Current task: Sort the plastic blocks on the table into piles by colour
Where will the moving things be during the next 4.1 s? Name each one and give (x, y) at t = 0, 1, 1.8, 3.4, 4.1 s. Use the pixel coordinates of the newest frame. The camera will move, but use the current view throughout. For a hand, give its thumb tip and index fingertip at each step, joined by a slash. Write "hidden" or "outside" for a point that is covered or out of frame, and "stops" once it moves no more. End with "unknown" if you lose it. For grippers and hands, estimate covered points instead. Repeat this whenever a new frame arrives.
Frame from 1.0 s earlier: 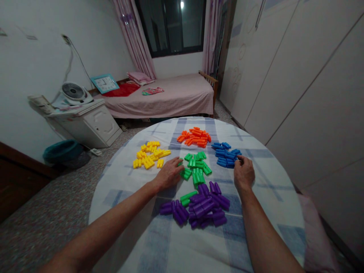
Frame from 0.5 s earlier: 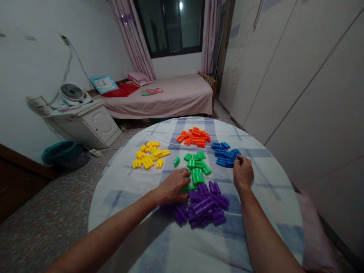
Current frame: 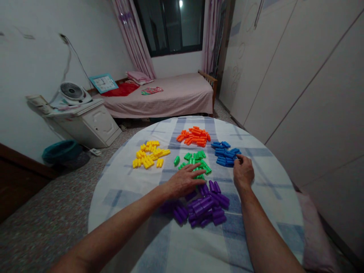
pile of yellow blocks: (150, 154) (150, 154) (150, 154) hidden (157, 154)
left hand: (193, 186)/(205, 184) (185, 166)/(181, 156) (206, 172)/(207, 167) unknown

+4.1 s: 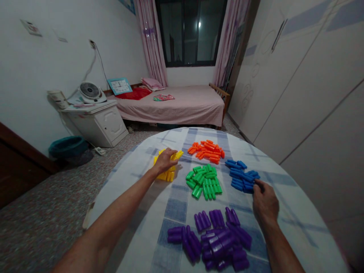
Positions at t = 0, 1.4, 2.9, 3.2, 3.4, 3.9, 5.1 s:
pile of purple blocks: (216, 240) (216, 240) (216, 240) (216, 240) (216, 240) (218, 239) (204, 229)
left hand: (177, 160)/(177, 153) (172, 159)/(173, 156) (150, 173)/(148, 166) (163, 215)/(163, 200) (173, 230)/(170, 210) (201, 231)/(189, 205) (196, 190)/(195, 180)
right hand: (256, 186)/(255, 180) (256, 185)/(254, 180) (259, 184)/(253, 180) (272, 184)/(264, 176) (274, 176)/(267, 169) (251, 198)/(241, 193) (220, 193)/(216, 186)

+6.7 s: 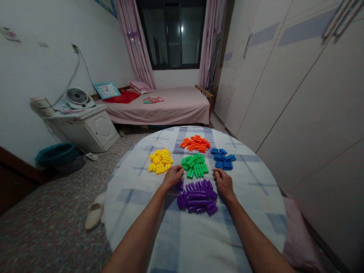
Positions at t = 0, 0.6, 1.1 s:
left hand: (184, 171)/(185, 173) (168, 195)/(168, 186) (178, 260)/(185, 244)
right hand: (217, 173)/(212, 171) (225, 222)/(220, 213) outside

